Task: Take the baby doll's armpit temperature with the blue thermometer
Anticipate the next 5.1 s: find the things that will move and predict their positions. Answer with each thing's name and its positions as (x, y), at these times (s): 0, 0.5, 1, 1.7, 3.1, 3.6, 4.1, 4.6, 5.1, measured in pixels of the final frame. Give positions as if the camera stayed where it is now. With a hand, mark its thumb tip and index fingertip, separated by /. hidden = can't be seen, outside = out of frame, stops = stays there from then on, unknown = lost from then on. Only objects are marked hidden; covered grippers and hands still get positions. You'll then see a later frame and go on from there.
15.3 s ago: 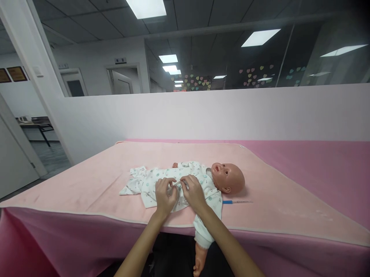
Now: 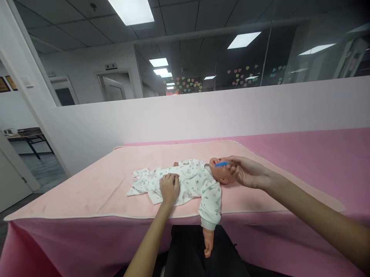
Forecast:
blue-capped thermometer: (234, 151) (231, 164) (248, 150) (243, 163) (235, 193) (233, 195) (240, 190) (237, 192) (233, 193)
left hand: (176, 178)/(179, 179) (175, 178)/(179, 179) (175, 178)/(179, 179) (175, 178)/(179, 179) (176, 177)/(179, 177) (196, 168)/(200, 167) (202, 175)/(205, 172) (201, 173)/(202, 173) (198, 172)/(200, 172)

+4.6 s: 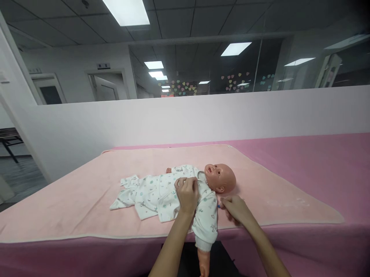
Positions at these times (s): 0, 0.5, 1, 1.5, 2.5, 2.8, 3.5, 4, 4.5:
left hand: (196, 181)/(197, 182) (193, 181)/(195, 181) (193, 184)/(195, 184) (183, 188)/(185, 187) (179, 186)/(182, 185) (179, 186)/(182, 185) (179, 186)/(182, 185) (180, 187)/(183, 186) (171, 188)/(175, 185)
right hand: (221, 198)/(221, 208) (198, 181)/(195, 181) (201, 181)/(198, 185) (192, 183)/(187, 179) (186, 186)/(181, 186) (186, 187)/(181, 187) (185, 187)/(182, 188) (185, 187)/(182, 190) (188, 184)/(184, 183)

